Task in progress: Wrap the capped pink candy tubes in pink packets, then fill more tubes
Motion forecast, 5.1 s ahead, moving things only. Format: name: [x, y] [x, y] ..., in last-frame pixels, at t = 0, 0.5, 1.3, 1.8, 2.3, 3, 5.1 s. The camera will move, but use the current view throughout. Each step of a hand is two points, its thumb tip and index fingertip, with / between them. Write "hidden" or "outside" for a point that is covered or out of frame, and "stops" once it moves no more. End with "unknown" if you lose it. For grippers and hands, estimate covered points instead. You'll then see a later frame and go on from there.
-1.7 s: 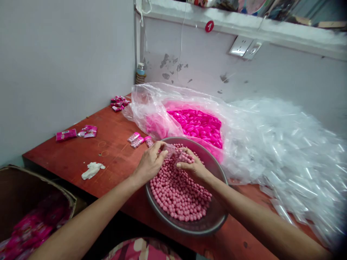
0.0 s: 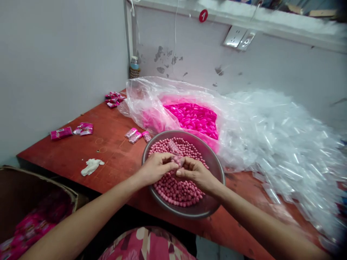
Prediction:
clear candy tube: [178, 161] [172, 153] [185, 173] [170, 147] [174, 150] [167, 144] [172, 147]
clear candy tube: hidden hidden hidden hidden hidden [176, 172] [186, 157]
left hand: [177, 166]/[181, 166] [173, 158]/[177, 154] [187, 177]/[188, 177] [172, 149]/[172, 143] [176, 150]/[175, 145] [169, 146]/[169, 141] [172, 148]/[173, 146]
right hand: [179, 170]/[178, 167] [179, 167]/[167, 164] [187, 155]/[183, 158] [176, 165]/[174, 167] [190, 152]/[189, 156] [179, 175]/[179, 178] unknown

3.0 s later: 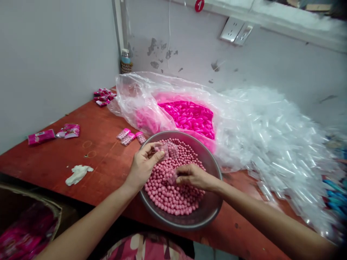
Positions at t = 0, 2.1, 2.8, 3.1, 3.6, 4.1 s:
clear candy tube: [161, 149] [168, 150] [172, 162] [177, 162] [187, 163] [176, 165]
clear candy tube: [172, 177] [182, 159] [182, 159] [182, 159] hidden hidden
pink tube cap: hidden hidden [187, 137] [192, 144] [203, 151] [179, 158]
left hand: [163, 152]/[163, 145] [167, 153]/[169, 150] [170, 163]/[172, 161] [181, 175]/[178, 178] [187, 165]/[190, 161] [178, 167]/[184, 163]

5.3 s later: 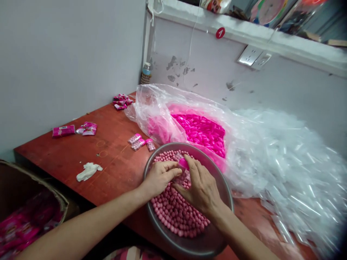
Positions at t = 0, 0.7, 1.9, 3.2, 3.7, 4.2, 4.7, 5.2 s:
clear candy tube: [182, 173] [141, 141] [128, 143] stops
clear candy tube: hidden [187, 172] [188, 173] [179, 167] [180, 159] [179, 169] [176, 167] [181, 170]
pink tube cap: [184, 163] [143, 132] [135, 138] stops
pink tube cap: hidden hidden hidden hidden [190, 154] [183, 168] [183, 159] [186, 166]
left hand: [182, 170]/[185, 175] [145, 137]/[145, 136] [187, 174]/[192, 173] [180, 161]/[182, 158] [181, 162]/[186, 160] [181, 169]/[186, 172] [179, 161]/[184, 155] [183, 168]/[189, 159]
right hand: [177, 181]/[185, 156] [192, 167]/[191, 157] [192, 181]/[190, 169] [208, 124]/[207, 124] [194, 151]/[188, 148] [190, 174]/[182, 161] [198, 166]/[192, 153] [190, 161]/[179, 161]

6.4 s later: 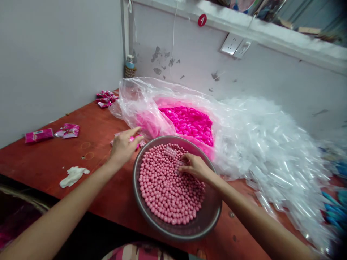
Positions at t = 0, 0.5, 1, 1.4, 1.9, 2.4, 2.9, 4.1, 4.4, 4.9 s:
clear candy tube: [142, 156] [129, 152] stops
clear candy tube: [181, 167] [178, 161] [173, 159] [172, 154] [171, 156] [172, 157] [175, 165] [169, 161] [168, 160] [166, 161]
pink tube cap: [148, 153] [137, 150] stops
pink tube cap: hidden hidden hidden hidden [174, 151] [175, 151] [178, 160] [178, 165] [172, 151] [170, 152]
left hand: [141, 137]/[141, 129] [179, 164]/[184, 158] [173, 158]/[176, 154] [173, 153]/[176, 153] [174, 159]/[178, 160] [174, 159]/[176, 160] [176, 167]/[173, 172] [176, 165]/[174, 173] [168, 154]/[172, 155] [168, 154]/[168, 159]
right hand: [180, 169]/[180, 162] [190, 154]/[185, 153] [206, 121]/[201, 122] [202, 123]/[201, 121] [181, 160]/[176, 154] [180, 160]/[176, 157] [182, 168]/[182, 169] [180, 163]/[164, 150] [172, 166]/[174, 144] [165, 167]/[170, 146]

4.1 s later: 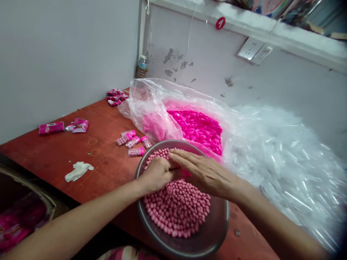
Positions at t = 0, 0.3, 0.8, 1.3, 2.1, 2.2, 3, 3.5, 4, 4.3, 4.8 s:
clear candy tube: [176, 167] [175, 166] [173, 166] [140, 137] [119, 140] stops
clear candy tube: [176, 157] [176, 157] [176, 157] [176, 157] [173, 158] [175, 158] [177, 163] [180, 161] [180, 160] [176, 166] [175, 169]
pink tube cap: [185, 173] [179, 157] [177, 158] [144, 130] [124, 134] stops
pink tube cap: hidden hidden hidden hidden hidden hidden hidden hidden [186, 154] [181, 163] [180, 164]
left hand: [183, 173]/[180, 181] [176, 160]/[180, 161] [175, 160]/[175, 165] [144, 132]/[144, 130] [165, 154]/[168, 145] [173, 160]/[177, 151] [181, 162]/[183, 159] [180, 160]/[182, 159] [180, 163]/[185, 161] [178, 169]/[182, 171] [178, 171]/[177, 177]
right hand: [188, 171]/[172, 156] [178, 173]/[182, 150] [171, 173]/[178, 151] [207, 149]/[204, 143] [174, 161]/[177, 162] [177, 162]/[177, 162] [197, 170]/[196, 166] [209, 133]/[209, 134] [191, 164]/[186, 155] [186, 173]/[182, 170] [186, 172]/[179, 160]

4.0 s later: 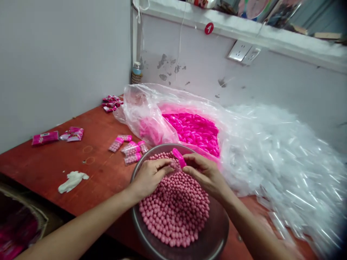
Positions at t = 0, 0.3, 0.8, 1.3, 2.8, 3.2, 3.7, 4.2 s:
clear candy tube: [175, 165] [170, 171] [171, 173] hidden [162, 167] [163, 164] [163, 167] [168, 165]
pink tube cap: [179, 158] [175, 167] [175, 169] hidden [163, 156] [163, 152] [164, 156] [173, 156]
left hand: [174, 167]/[179, 165] [172, 174]/[177, 176] [173, 176]/[172, 182] unknown
right hand: [185, 168]/[180, 159] [181, 177]/[177, 175] [181, 177]/[173, 164] [172, 180]/[160, 161] [163, 167]/[165, 150] [161, 166]/[166, 144] [158, 168]/[164, 150] [175, 159]/[171, 152]

